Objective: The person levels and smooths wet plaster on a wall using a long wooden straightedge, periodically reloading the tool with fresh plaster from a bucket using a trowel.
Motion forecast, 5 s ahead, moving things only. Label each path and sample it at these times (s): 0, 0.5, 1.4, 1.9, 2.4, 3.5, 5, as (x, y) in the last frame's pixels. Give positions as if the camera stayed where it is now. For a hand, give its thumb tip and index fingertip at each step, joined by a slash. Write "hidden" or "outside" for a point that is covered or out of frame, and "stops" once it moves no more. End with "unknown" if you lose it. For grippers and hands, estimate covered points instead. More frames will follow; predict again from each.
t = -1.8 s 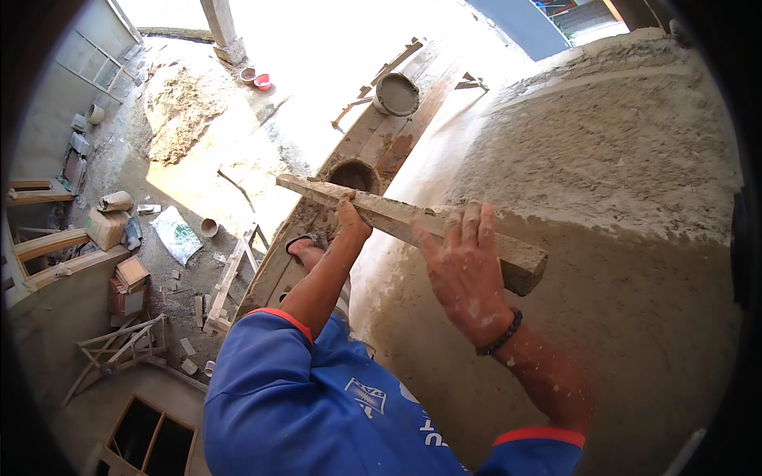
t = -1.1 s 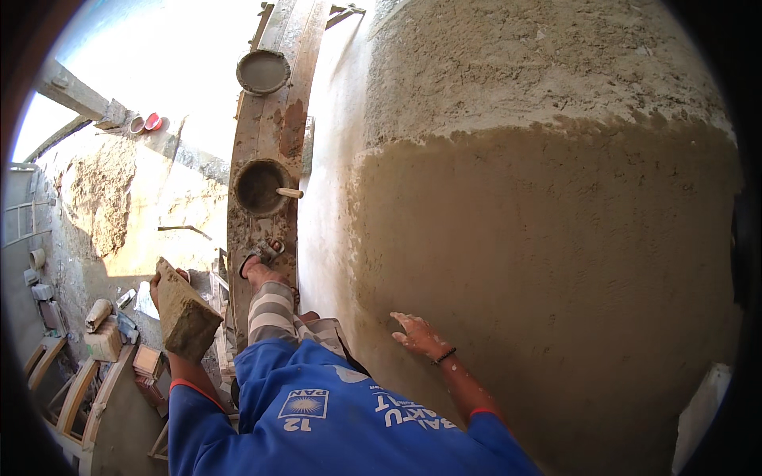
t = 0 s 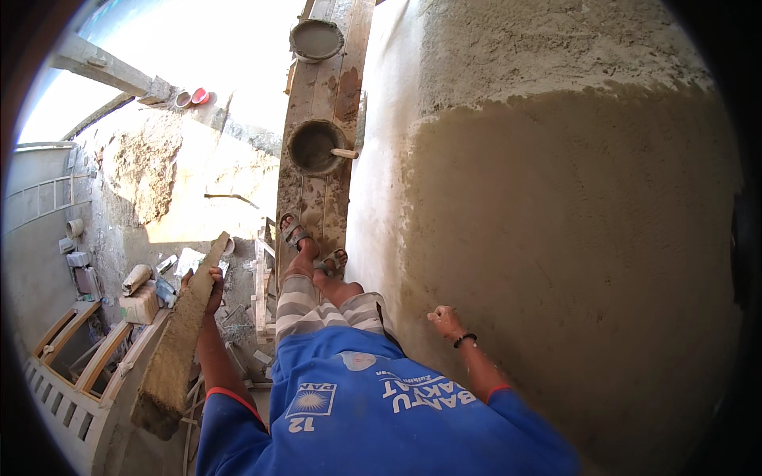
long wooden straightedge: (185, 321) (187, 303) (206, 238) (201, 281) (232, 246) (176, 334) (92, 264)
wooden-handled trowel: (336, 152) (336, 152) (325, 154) (322, 153) (233, 175) (203, 204) (33, 254)
left hand: (189, 269)/(211, 262) (181, 263)/(204, 257) (188, 243)/(209, 238) (191, 234)/(216, 227) (202, 203)/(221, 196) (154, 275)/(183, 263) (121, 264)/(127, 251)
right hand: (430, 315)/(435, 318) (393, 235)/(393, 230) (341, 169)/(343, 160) (337, 172)/(343, 164) (294, 180)/(265, 158) (228, 197)/(223, 192) (95, 254)/(74, 248)

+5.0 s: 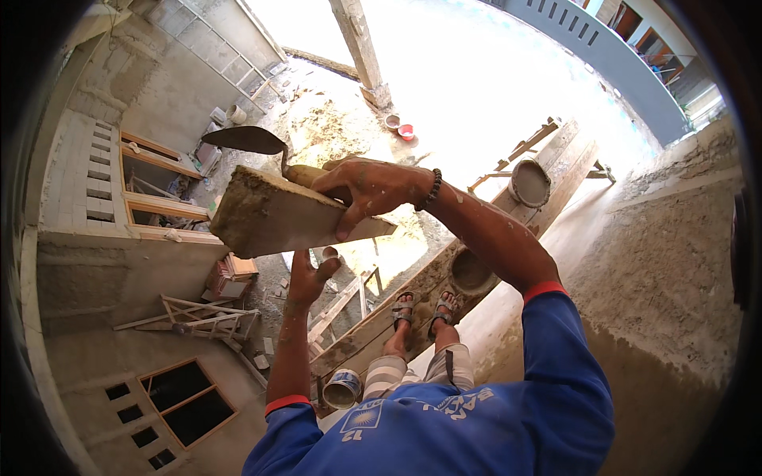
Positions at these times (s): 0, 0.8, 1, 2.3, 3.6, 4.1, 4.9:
long wooden straightedge: (304, 217) (246, 198) (235, 205) (245, 267) (482, 473) (444, 454) (435, 397)
wooden-handled trowel: (272, 152) (348, 205) (292, 228) (471, 292) stops
left hand: (319, 238)/(320, 227) (282, 210)/(271, 201) (274, 226)/(261, 220) (187, 280)/(173, 269) (491, 441)/(492, 418) (454, 439)/(440, 432) (457, 383)/(449, 373)
right hand: (341, 237)/(318, 203) (375, 297)/(375, 238) (347, 325)/(332, 265) (468, 292)/(468, 296) outside outside (369, 468)/(360, 470)

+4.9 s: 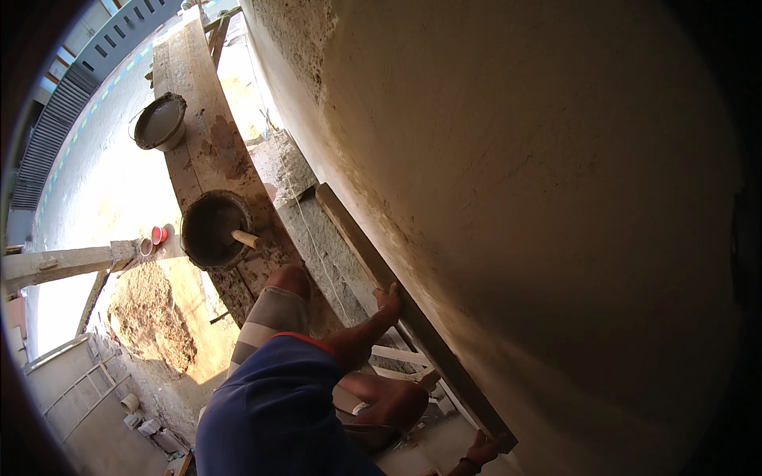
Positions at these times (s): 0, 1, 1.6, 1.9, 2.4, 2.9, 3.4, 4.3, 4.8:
long wooden straightedge: (411, 319) (401, 225) (392, 200) (405, 237) (403, 191) (397, 200) (399, 236) (405, 194) (413, 211)
left hand: (396, 282)/(381, 288) (388, 200)/(378, 208) (377, 168)/(361, 172) (399, 227)/(387, 229) (390, 165)/(374, 168) (380, 159)/(364, 159) (400, 227)/(386, 224) (394, 157)/(377, 161) (411, 206)/(385, 200)
right hand: (495, 432)/(497, 434) (478, 353)/(479, 348) (472, 340)/(470, 334) (480, 360)/(476, 353) (479, 344)/(476, 339) (470, 346)/(473, 345) (469, 358)/(470, 350) (478, 351)/(477, 347) (474, 361)/(476, 355)

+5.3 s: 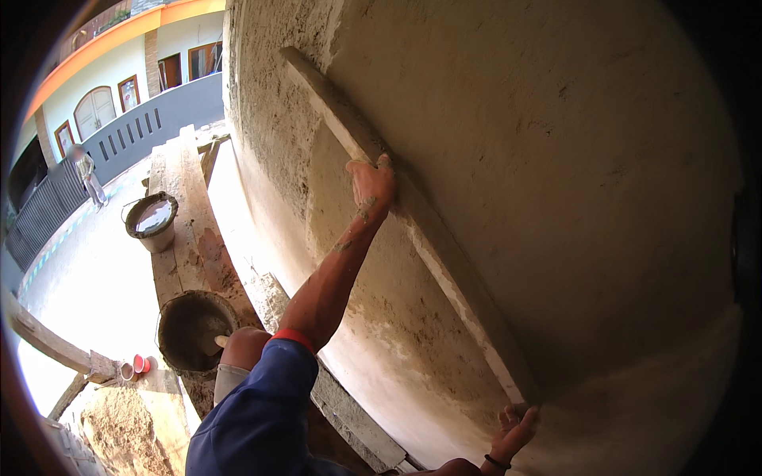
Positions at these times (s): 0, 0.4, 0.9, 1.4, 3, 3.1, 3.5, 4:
long wooden straightedge: (419, 220) (417, 278) (454, 193) (471, 163) (552, 238) (564, 225) (673, 72) (558, 157)
left hand: (385, 158)/(360, 168) (416, 267)/(391, 271) (443, 143)/(412, 154) (438, 96)/(405, 105) (515, 131)/(484, 140) (515, 105)/(483, 116) outside (565, 86)/(501, 81)
right hand: (532, 410)/(529, 399) (505, 431)/(524, 418) (530, 401)/(551, 389) (564, 386)/(585, 364) (590, 414)/(609, 402) (601, 409)/(621, 397) unknown

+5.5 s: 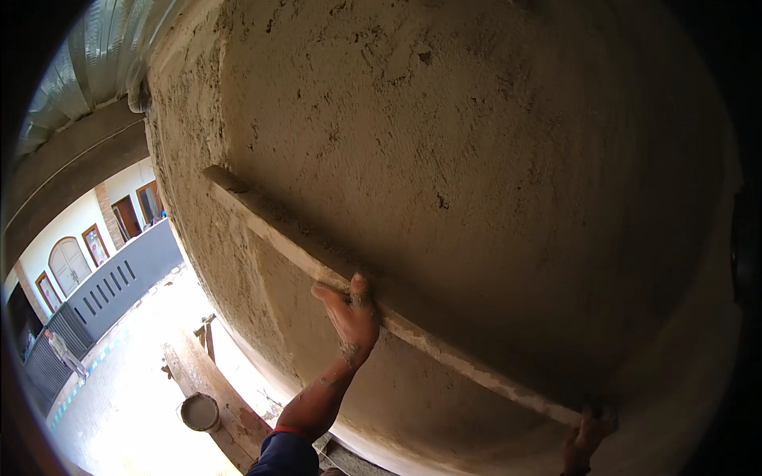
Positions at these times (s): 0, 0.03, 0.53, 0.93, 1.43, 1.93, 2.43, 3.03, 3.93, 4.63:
long wooden straightedge: (387, 309) (385, 311) (450, 172) (446, 308) (466, 256) (467, 319) (541, 185) (479, 237) (517, 165) (511, 58)
left hand: (357, 276)/(325, 277) (354, 274)/(323, 275) (254, 76)/(259, 97) (314, 211)/(320, 237) (275, 137)/(268, 129) (362, 245)/(351, 259) (288, 55)/(305, 78) (338, 148)/(346, 177) (325, 80)/(344, 98) (273, 33)/(284, 55)
right hand: (584, 429)/(588, 409) (584, 428)/(589, 409) (622, 309)/(626, 261) (577, 396)/(581, 379) (615, 352)/(618, 324) (601, 408)/(606, 394) (668, 298)/(673, 256) (643, 371)/(652, 346) (686, 307)/(692, 270) (695, 173)/(684, 118)

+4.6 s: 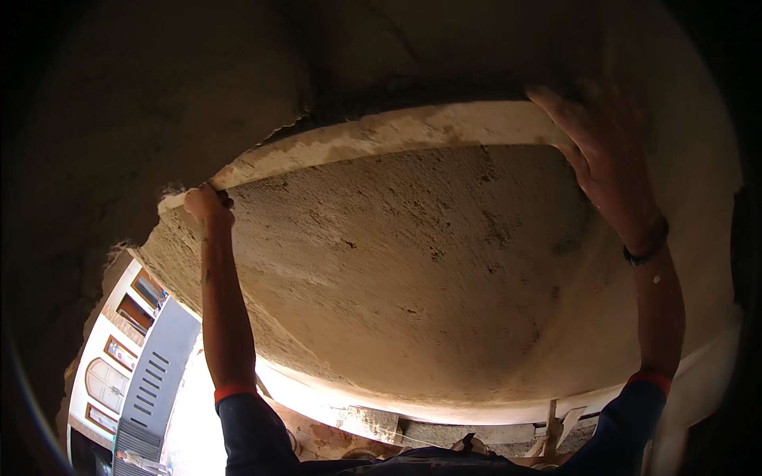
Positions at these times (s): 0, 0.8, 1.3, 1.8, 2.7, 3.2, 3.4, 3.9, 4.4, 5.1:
long wooden straightedge: (351, 137) (345, 138) (368, 230) (325, 221) (326, 219) (351, 284) (346, 263) (343, 189) (377, 237) (421, 352)
left hand: (191, 170)/(209, 181) (186, 156)/(187, 160) (263, 205)/(263, 222) (246, 187)/(245, 207) (252, 184)/(247, 205) (324, 273)/(302, 278) (315, 247)/(288, 254) (239, 131)/(217, 161) (258, 177)/(250, 192) (315, 334)/(318, 332)
right hand: (568, 137)/(535, 97) (561, 166)/(542, 117) (616, 261)/(611, 234) (597, 275)/(594, 250) (569, 278)/(566, 251) (555, 329)/(559, 313) (550, 329)/(560, 314) (552, 282)/(563, 259) (543, 307)/(549, 284) (530, 374)/(526, 357)

